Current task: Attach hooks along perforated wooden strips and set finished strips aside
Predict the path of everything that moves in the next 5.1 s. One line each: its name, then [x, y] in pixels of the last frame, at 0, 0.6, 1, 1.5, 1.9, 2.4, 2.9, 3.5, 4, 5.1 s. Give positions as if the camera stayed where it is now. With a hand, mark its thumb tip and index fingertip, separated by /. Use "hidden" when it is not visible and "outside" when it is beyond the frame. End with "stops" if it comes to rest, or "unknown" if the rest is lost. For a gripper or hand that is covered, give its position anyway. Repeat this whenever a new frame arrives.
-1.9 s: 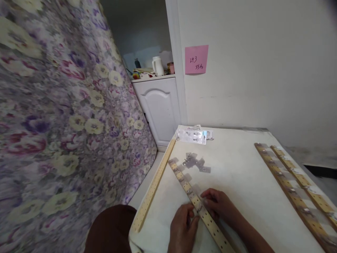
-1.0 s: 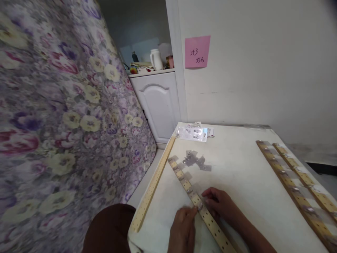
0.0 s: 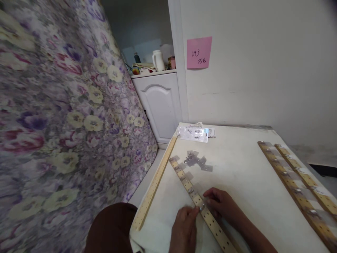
clear adhesive hook: [208, 168] [208, 168] [208, 168] [208, 168] [208, 168] [208, 168] [211, 170] [208, 217] [212, 223] [217, 228]
left hand: [193, 222]/[201, 208] [193, 220]/[202, 210] [193, 221]/[202, 209] [193, 219]/[203, 210] [193, 220]/[202, 211] [194, 216]/[197, 212] [194, 216]/[197, 214] [201, 215]/[205, 221] [210, 234]/[204, 237] [207, 239]/[209, 242]
right hand: [207, 202]/[206, 199] [206, 204]/[205, 200] [206, 207]/[206, 201] [206, 207]/[206, 199] [205, 206]/[206, 198] [216, 172]/[215, 170] [217, 172]/[217, 173] [223, 224]/[219, 233] [223, 221]/[221, 217] [224, 222]/[223, 218]

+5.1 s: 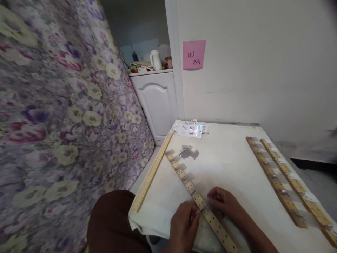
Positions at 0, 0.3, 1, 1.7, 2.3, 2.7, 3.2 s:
left hand: [195, 216]/[197, 219] [194, 215]/[197, 218] [193, 215]/[201, 209] [192, 217]/[202, 208] [191, 217]/[201, 209] stops

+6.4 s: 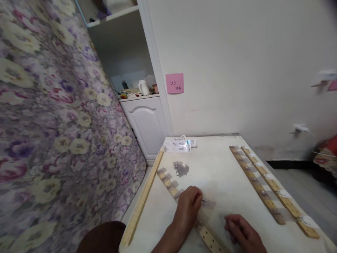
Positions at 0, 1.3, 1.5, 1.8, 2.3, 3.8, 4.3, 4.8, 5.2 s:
perforated wooden strip with hooks: [181, 200] [181, 200] [181, 200] [181, 200] [181, 200] [191, 211] stops
clear adhesive hook: [207, 203] [223, 239] [222, 241] [218, 243] [224, 245] [218, 245] stops
left hand: [200, 196]/[202, 201] [225, 249]/[227, 251] [221, 248]/[224, 248] [212, 246]/[215, 248] outside outside outside/[216, 252] stops
right hand: [227, 217]/[225, 221] [222, 248]/[219, 236] [223, 247]/[220, 240] [225, 246]/[221, 238] [226, 238]/[221, 240] [221, 231]/[217, 229] [221, 232]/[218, 231] [221, 231]/[218, 230] [221, 230]/[217, 227]

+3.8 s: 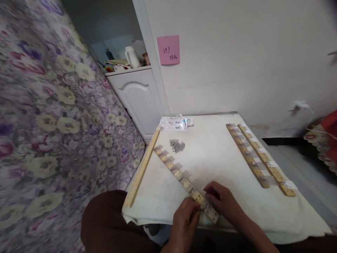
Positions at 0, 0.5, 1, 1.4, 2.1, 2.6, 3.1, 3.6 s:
right hand: [210, 195]/[206, 193] [209, 196]/[207, 195] [210, 195]/[207, 194] [209, 194]/[206, 192] [208, 194]/[206, 194] [206, 201]/[203, 193] stops

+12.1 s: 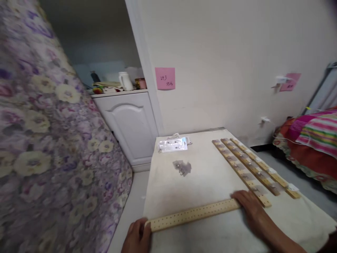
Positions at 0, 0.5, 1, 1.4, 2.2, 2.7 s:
bare perforated wooden strip: [196, 213] [195, 215] [181, 209] [147, 213] stops
clear adhesive hook: hidden [186, 174] [180, 173] [176, 182] [160, 210] [156, 210]
right hand: [246, 207]/[232, 197] [193, 178]/[190, 178] [182, 177]/[181, 179] [175, 187]/[177, 190] [166, 214]/[166, 211] [161, 205]/[164, 208]

